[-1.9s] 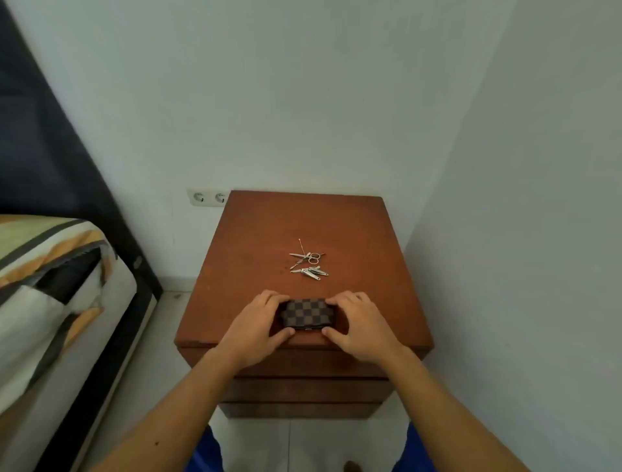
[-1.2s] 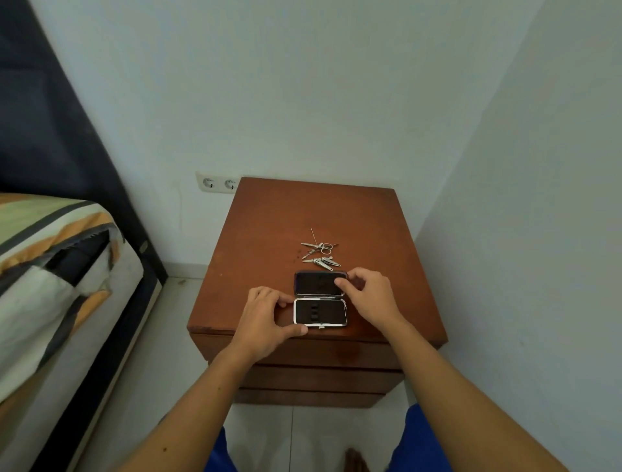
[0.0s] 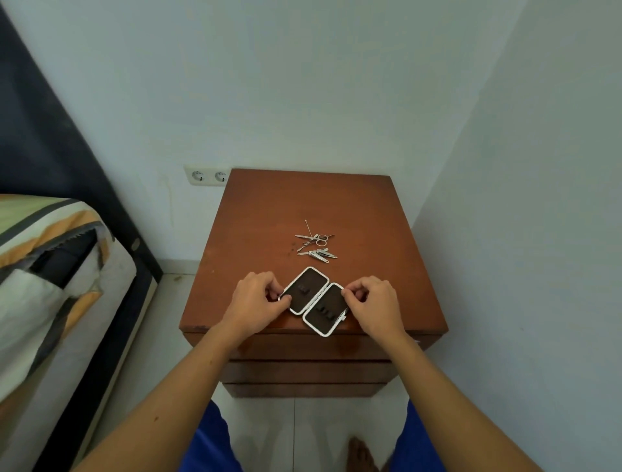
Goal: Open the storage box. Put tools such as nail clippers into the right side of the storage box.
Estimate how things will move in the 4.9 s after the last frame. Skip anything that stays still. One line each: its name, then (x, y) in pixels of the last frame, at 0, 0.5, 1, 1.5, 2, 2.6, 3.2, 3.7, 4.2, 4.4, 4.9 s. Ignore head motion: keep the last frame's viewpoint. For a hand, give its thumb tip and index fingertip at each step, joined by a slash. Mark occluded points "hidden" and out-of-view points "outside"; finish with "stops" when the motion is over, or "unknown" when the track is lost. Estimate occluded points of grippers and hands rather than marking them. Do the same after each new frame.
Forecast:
silver nail clipper: (328, 254) (328, 254) (323, 254) (328, 273) (322, 283) (324, 290) (325, 297) stops
silver nail clipper: (319, 257) (319, 257) (319, 257) (319, 257) (319, 257) (319, 257) (316, 255) (334, 269) (338, 293) (337, 297) (337, 298)
left hand: (288, 295)/(280, 297) (296, 314)/(282, 312) (294, 310)/(282, 308) (311, 312)/(288, 267) stops
right hand: (345, 292)/(346, 297) (327, 269)/(331, 265) (322, 252)/(321, 253) (330, 267)/(322, 262) (324, 275)/(319, 269) (321, 296)/(321, 279) (316, 249)/(317, 250) (334, 265)/(327, 258) (338, 288)/(335, 279) (339, 297)/(337, 283) (337, 297)/(335, 279)

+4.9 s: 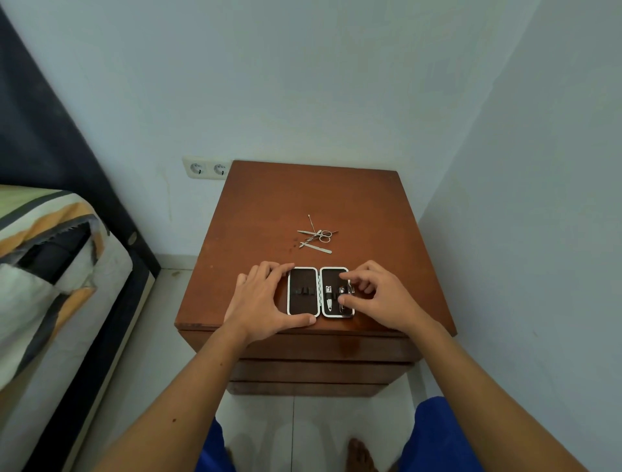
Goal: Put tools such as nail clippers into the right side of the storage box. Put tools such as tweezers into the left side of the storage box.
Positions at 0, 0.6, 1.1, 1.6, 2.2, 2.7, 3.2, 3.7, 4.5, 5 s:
small silver scissors: (319, 235) (315, 235) (339, 231) (342, 269) (336, 273) (335, 279) (334, 285) stops
silver tweezers: hidden hidden (324, 240) (324, 240) (324, 240) (324, 240) (324, 240) (324, 240) (327, 241) (311, 268)
right hand: (341, 298)/(339, 278) (322, 246)/(323, 233) (344, 228)/(339, 230) (342, 255)/(337, 255) (332, 262)/(327, 258) (332, 267)/(328, 263) (332, 299)/(331, 272) (332, 259)/(329, 254) (329, 244)/(329, 238) (322, 257)/(323, 253)

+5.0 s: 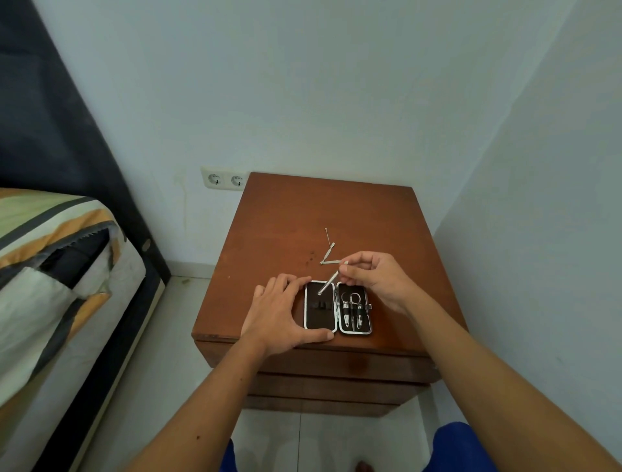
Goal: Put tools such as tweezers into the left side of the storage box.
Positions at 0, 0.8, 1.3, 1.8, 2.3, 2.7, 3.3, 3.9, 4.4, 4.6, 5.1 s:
silver tweezers: (329, 282) (324, 285) (321, 305) stops
flat silver nail file: (333, 262) (333, 262) (333, 262) (333, 262) (336, 262) (351, 264) (326, 268) (330, 286) (333, 302) (331, 308) (330, 311)
right hand: (340, 272)/(341, 267) (324, 269)/(326, 263) (320, 293)/(320, 281) (322, 317)/(323, 292) (343, 259)/(347, 258) (364, 262)/(364, 262) (336, 264)/(332, 255) (332, 272)/(331, 268) (326, 309)/(326, 281) (325, 317)/(324, 289) (327, 296)/(329, 282)

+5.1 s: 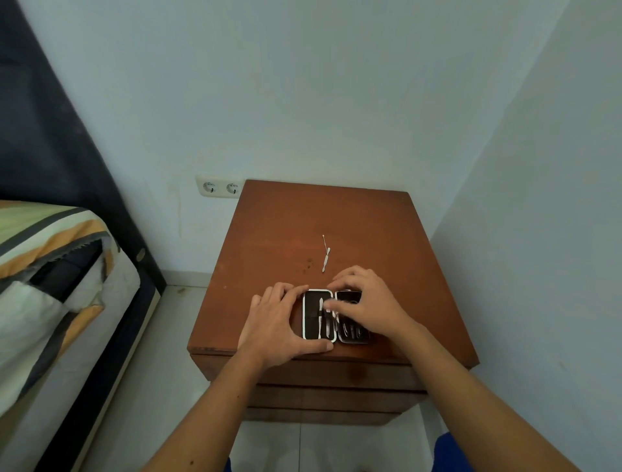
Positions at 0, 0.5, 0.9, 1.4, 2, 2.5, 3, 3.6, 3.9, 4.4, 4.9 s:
silver cuticle pusher: (326, 259) (325, 257) (331, 270) (310, 292) (311, 307) (307, 318) stops
thin metal ear pick: (325, 242) (325, 242) (325, 242) (325, 242) (325, 242) (325, 242) (325, 242) (325, 244) (322, 264) (316, 303) (314, 306)
right hand: (325, 305)/(327, 290) (318, 267)/(328, 245) (330, 268)/(335, 255) (307, 294)/(311, 278) (306, 316)/(312, 285) (307, 330)/(307, 299) (318, 243)/(330, 231) (324, 254)/(326, 240) (331, 265)/(327, 267) (319, 295)/(317, 297) (316, 300)/(310, 283)

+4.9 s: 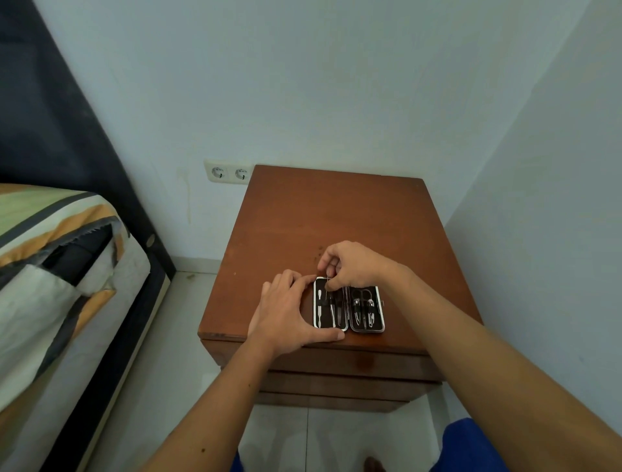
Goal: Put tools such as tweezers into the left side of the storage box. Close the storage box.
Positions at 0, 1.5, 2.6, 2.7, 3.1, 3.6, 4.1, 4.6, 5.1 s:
brown checkered manicure case: (348, 305) (348, 305) (348, 305) (349, 305) (352, 304) (346, 308) (346, 305) (344, 323) (343, 321)
thin metal ear pick: (327, 295) (328, 306) (353, 308) (353, 308) (353, 308) (353, 308) (353, 308) hidden hidden
left hand: (344, 332)/(317, 275) (345, 332)/(318, 276) (346, 333)/(317, 274) (345, 333)/(316, 274) (328, 313)/(317, 288) (315, 294)/(315, 279) (309, 291)/(318, 276) (324, 329)/(314, 318) (330, 326)/(325, 311)
right hand: (327, 288)/(321, 271) (330, 321)/(325, 281) (358, 290)/(355, 275) (370, 286)/(364, 275) (382, 308)/(384, 305) (370, 326)/(379, 318) (374, 286)/(375, 276) (367, 332)/(368, 320) (358, 325)/(355, 314)

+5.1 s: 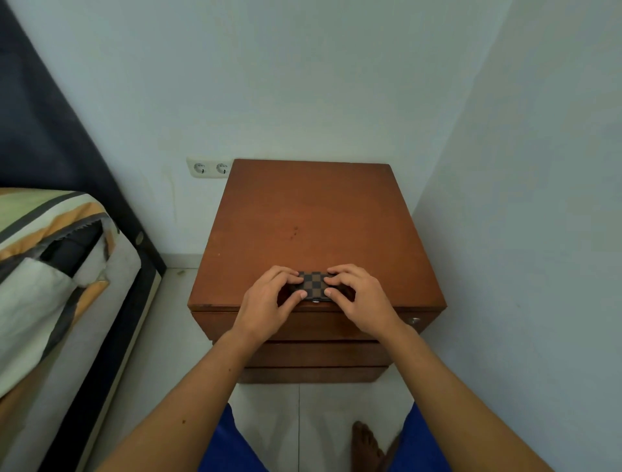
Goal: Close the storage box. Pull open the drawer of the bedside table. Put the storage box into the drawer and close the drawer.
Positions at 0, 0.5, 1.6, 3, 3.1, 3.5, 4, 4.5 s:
brown checkered manicure case: (315, 286) (316, 286) (316, 286) (316, 285) (315, 284) (317, 297) (317, 359) (313, 360)
brown wooden drawer: (315, 326) (315, 326) (319, 390) (321, 412) stops
left hand: (303, 290)/(299, 279) (254, 309)/(214, 275) (216, 392)/(178, 370) (299, 299)/(288, 269) (298, 298)/(289, 269) (299, 316)/(288, 286) (297, 380)/(290, 349) (295, 381)/(291, 349)
right hand: (328, 289)/(326, 281) (370, 309)/(416, 271) (414, 385)/(461, 364) (329, 298)/(337, 266) (329, 299)/(335, 268) (330, 315)/(336, 280) (329, 381)/(333, 339) (324, 377)/(327, 341)

